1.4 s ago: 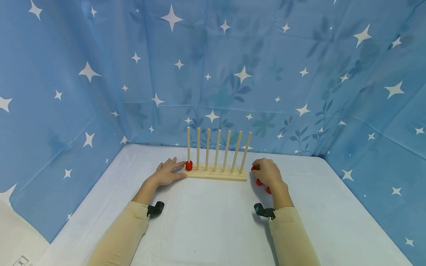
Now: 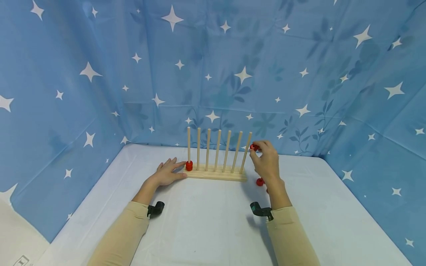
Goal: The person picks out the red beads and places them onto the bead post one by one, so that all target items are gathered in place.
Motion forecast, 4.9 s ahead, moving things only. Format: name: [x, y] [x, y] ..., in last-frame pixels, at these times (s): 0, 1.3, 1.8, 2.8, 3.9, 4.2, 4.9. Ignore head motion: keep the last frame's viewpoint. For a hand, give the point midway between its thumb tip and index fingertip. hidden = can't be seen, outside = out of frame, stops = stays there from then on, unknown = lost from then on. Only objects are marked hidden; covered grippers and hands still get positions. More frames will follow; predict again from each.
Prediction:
red wooden bead: [254, 148] [235, 139] [223, 137] [210, 131] [201, 127] [198, 126] [192, 127]
right hand: [255, 146] [235, 139] [224, 137] [211, 131] [202, 127] [198, 127] [193, 127]

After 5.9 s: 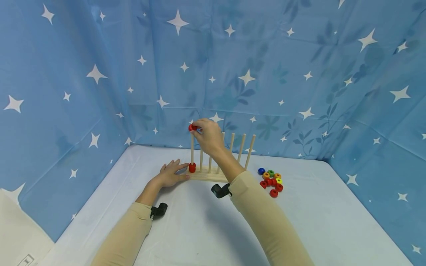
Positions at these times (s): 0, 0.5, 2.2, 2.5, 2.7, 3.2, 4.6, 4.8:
red wooden bead: [192, 128] [192, 127] [192, 161] stops
right hand: [193, 128] [193, 128] [193, 128] [194, 127] [194, 127] [200, 129] [226, 142] [232, 141]

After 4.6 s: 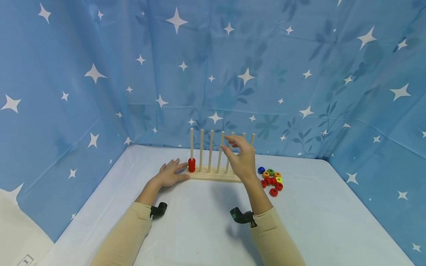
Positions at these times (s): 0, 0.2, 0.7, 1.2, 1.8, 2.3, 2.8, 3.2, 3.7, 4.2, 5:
right hand: [226, 141] [231, 140] [241, 139] [252, 139] [257, 139] [266, 140] [268, 145] [267, 154] [266, 163] [266, 171] [265, 183]

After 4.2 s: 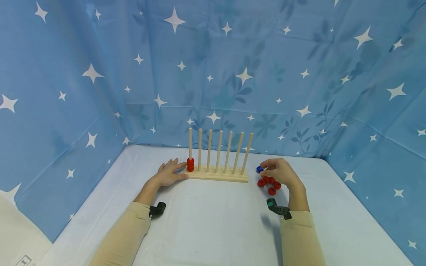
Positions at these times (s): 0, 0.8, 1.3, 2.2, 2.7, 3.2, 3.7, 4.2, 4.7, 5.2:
red wooden bead: [261, 183] [261, 183] [260, 182] [259, 180] [260, 165] [264, 155] [265, 144] [259, 141] [254, 140] [249, 139]
right hand: [264, 170] [263, 182] [262, 183] [261, 181] [260, 166] [265, 154] [267, 143] [261, 140] [255, 140] [251, 139]

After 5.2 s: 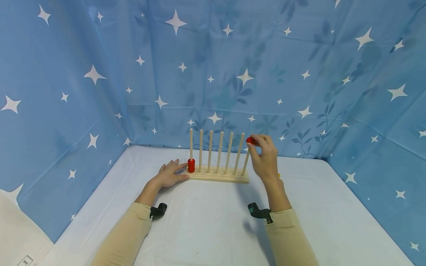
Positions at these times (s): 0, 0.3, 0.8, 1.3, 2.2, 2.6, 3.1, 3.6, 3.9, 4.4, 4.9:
red wooden bead: [250, 140] [246, 139] [234, 136] [225, 134] [213, 131] [209, 128] [202, 127] [198, 128] [196, 127] [193, 127] [192, 127]
right hand: [252, 139] [248, 139] [236, 136] [226, 133] [214, 131] [211, 128] [202, 128] [198, 128] [196, 128] [194, 127] [193, 128]

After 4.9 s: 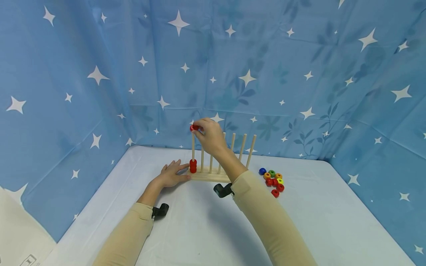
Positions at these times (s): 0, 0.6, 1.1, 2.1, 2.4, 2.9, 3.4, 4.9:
red wooden bead: [194, 128] [193, 128] [193, 129] [193, 129] [194, 129] [194, 130] [194, 157] [194, 157]
right hand: [195, 128] [194, 129] [194, 129] [194, 130] [195, 129] [196, 128] [197, 129] [217, 145]

